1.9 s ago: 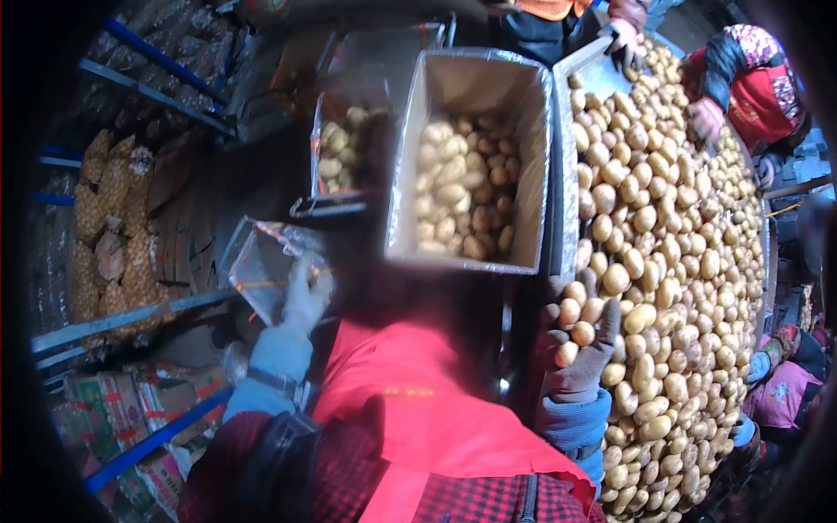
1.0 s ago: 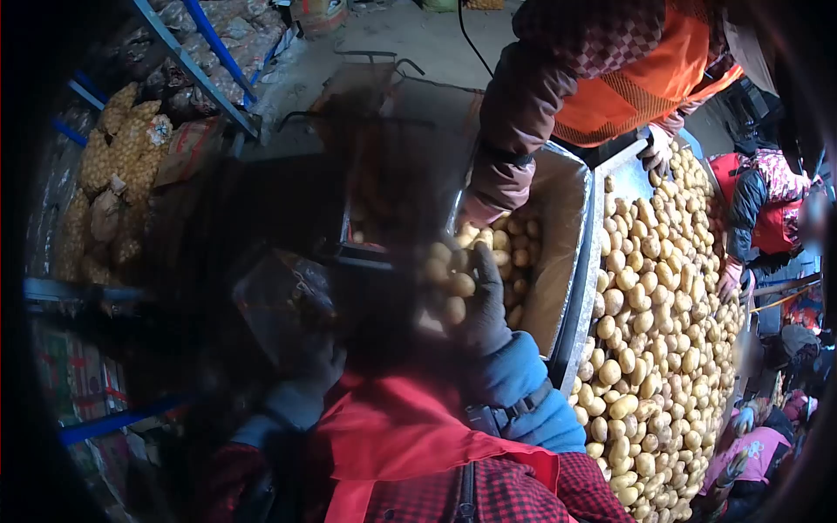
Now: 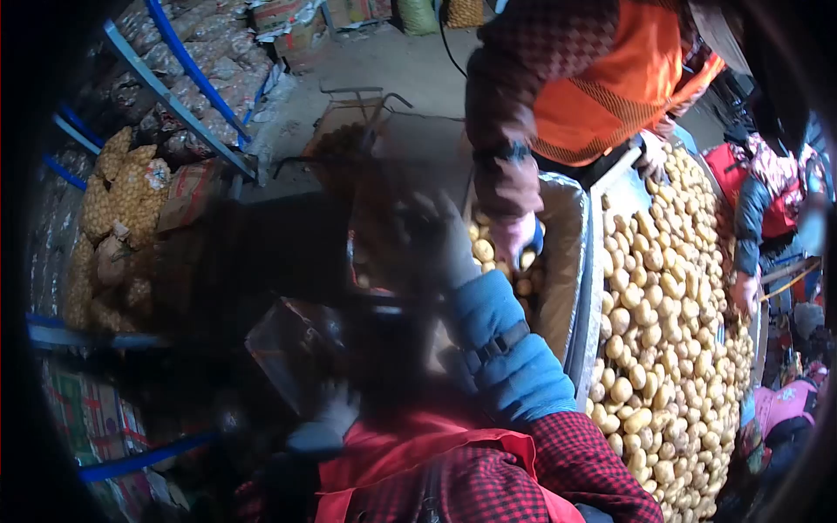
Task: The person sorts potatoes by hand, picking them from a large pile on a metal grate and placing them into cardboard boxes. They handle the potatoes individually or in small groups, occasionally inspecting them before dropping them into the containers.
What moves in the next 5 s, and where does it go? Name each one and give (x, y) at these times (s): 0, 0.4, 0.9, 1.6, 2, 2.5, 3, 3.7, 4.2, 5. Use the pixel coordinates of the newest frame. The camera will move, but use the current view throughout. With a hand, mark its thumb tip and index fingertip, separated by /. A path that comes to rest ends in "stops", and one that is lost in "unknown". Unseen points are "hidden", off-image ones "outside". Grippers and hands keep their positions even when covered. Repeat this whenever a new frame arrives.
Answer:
left hand: (354, 395)/(345, 379) (355, 390)/(350, 365) (365, 383)/(362, 358) (610, 365)/(638, 353) (669, 346)/(687, 342) (707, 310)/(712, 299) (666, 339)/(679, 331) (691, 406)/(714, 398) (696, 363)/(704, 365) (695, 348)/(708, 351)
right hand: (433, 186)/(405, 189) (527, 317)/(489, 317) (612, 406)/(590, 390) (652, 461)/(651, 442) (672, 447)/(673, 427) (682, 449)/(680, 424) (681, 447)/(679, 422) (684, 445)/(683, 427) (685, 446)/(680, 426) (690, 445)/(676, 422)

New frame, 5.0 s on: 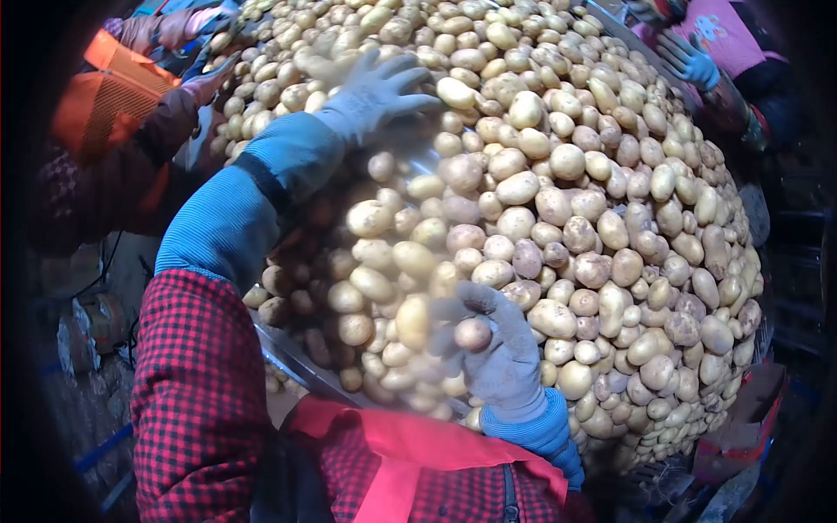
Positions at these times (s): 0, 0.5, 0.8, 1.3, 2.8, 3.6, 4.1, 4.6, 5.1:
handful of small pinkish potatoes: (472, 335) (469, 337) (466, 337) (463, 338) (484, 324) (477, 335) (470, 342) (472, 330) (485, 305)
left hand: (414, 123)/(435, 99) (373, 69)/(389, 36) (402, 223)/(408, 188) (336, 242)/(340, 197) (363, 214)/(377, 167) (364, 157)/(369, 128) (362, 173)/(367, 147) (365, 156)/(381, 147) (457, 326)/(486, 288)
right hand: (504, 311)/(452, 284) (494, 311)/(447, 288) (498, 324)/(454, 286) (495, 320)/(451, 289) (524, 305)/(474, 277) (497, 333)/(464, 279) (505, 323)/(455, 286) (514, 310)/(465, 273) (525, 293)/(476, 259)

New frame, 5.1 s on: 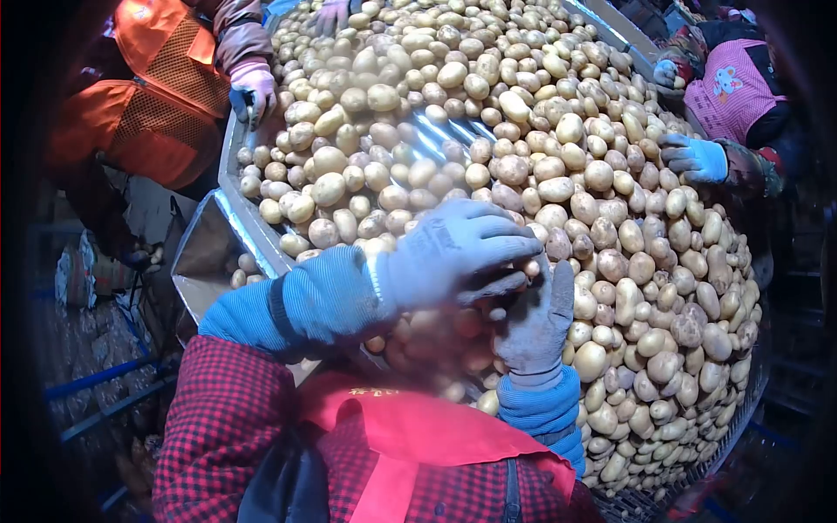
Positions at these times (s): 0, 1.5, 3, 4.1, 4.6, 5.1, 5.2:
handful of small pinkish potatoes: (526, 271) (514, 292) hidden hidden (561, 294) (547, 290) (546, 291)
left hand: (505, 277)/(537, 242) (414, 172)/(400, 154) (263, 445)/(248, 441) (459, 413)/(491, 395) (405, 268)/(426, 232) (370, 161)/(366, 124) (419, 235)/(429, 199)
right hand: (562, 260)/(521, 232) (549, 274)/(512, 248) (562, 252)/(520, 226) (506, 317)/(459, 294) (596, 276)/(566, 243) (586, 274)/(555, 242) (586, 274)/(553, 242)

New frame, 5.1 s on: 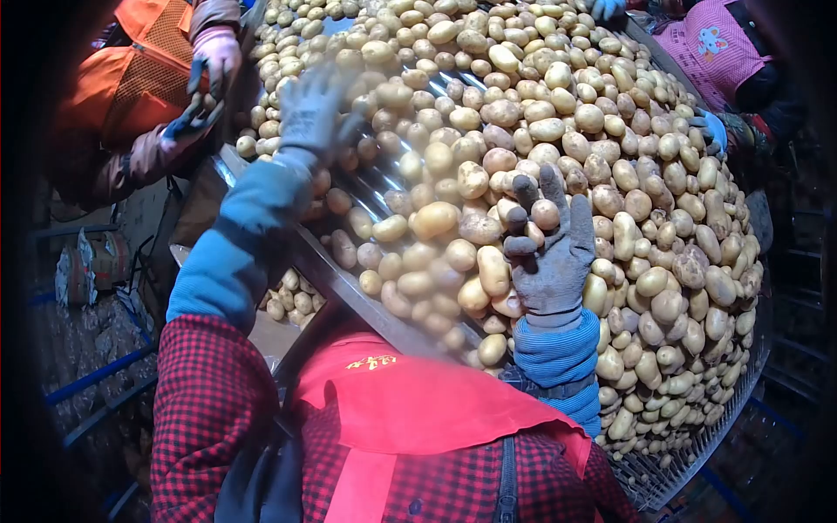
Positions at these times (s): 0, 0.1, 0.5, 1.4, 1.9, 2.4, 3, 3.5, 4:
handful of small pinkish potatoes: (543, 218) (542, 219) (535, 219) (546, 220) (538, 220) (534, 220) (543, 229) (607, 255) (605, 257)
brownish oblong potato: hidden hidden hidden hidden (290, 243) (224, 354) hidden hidden hidden
left hand: (363, 106)/(358, 72) (412, 170)/(421, 135) (371, 259)/(388, 231) (399, 231)/(400, 205) (261, 225)/(297, 209) (210, 349)/(205, 335) (229, 359)/(211, 347) (499, 315)/(539, 306) (433, 169)/(446, 132)
right hand: (581, 201)/(547, 170) (581, 200)/(545, 169) (576, 200)/(536, 172) (586, 203)/(549, 169) (573, 203)/(534, 173) (540, 212)/(524, 172) (562, 205)/(533, 179) (644, 235)/(615, 203) (642, 237)/(612, 201)

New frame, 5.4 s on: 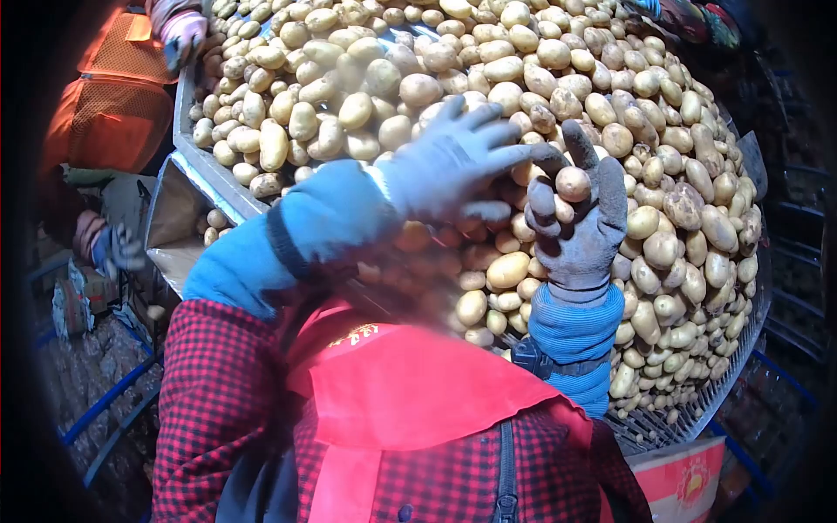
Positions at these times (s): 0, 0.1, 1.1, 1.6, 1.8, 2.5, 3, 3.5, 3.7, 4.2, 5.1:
handful of small pinkish potatoes: (570, 190) (572, 190) (566, 185) (563, 196) (527, 282) (481, 334) (508, 331) (501, 326) stops
left hand: (501, 205)/(530, 151) (487, 193)/(512, 151) (389, 185)/(403, 150) (412, 290)/(434, 283) (403, 289)/(430, 284) (458, 341)/(498, 319) (457, 235)/(485, 203) (432, 283)/(469, 240) (452, 279)/(493, 234) (452, 275)/(489, 236) (433, 264)/(458, 239)
right hand: (620, 164)/(564, 121) (621, 165)/(567, 122) (613, 161)/(559, 126) (605, 169)/(559, 136) (572, 248)/(517, 224) (515, 315)/(450, 293) (535, 321)/(485, 290) (533, 323)/(480, 286) (533, 324)/(481, 284) (527, 320)/(477, 282) (511, 316)/(479, 285)

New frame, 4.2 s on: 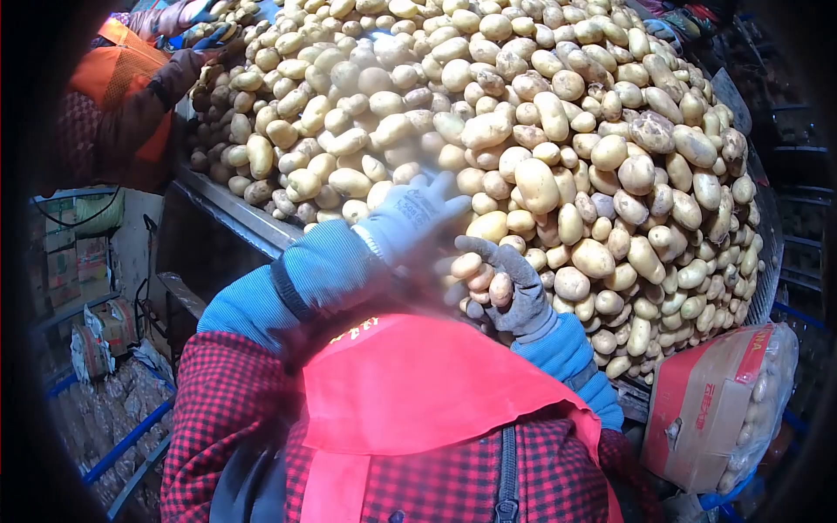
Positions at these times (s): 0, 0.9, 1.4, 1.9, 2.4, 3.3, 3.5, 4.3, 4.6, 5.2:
handful of small pinkish potatoes: (483, 278) (482, 279) (470, 270) (447, 243) (443, 248) (444, 260) (435, 256) stops
left hand: (436, 245)/(465, 201) (417, 238)/(437, 210) (441, 264)/(473, 232) (425, 119)/(427, 96) (425, 120)/(424, 109) (451, 225)/(473, 178) (457, 163)/(478, 112) (348, 121)/(356, 79) (406, 144)/(419, 107) (366, 169)/(363, 122)
right hand: (507, 264)/(457, 242) (493, 266)/(458, 244) (481, 236)/(443, 232) (477, 206)/(435, 201) (460, 206)/(423, 210) (452, 217)/(415, 220) (440, 241)/(411, 223) (445, 227)/(412, 223) (447, 230)/(413, 225) (468, 203)/(424, 205)

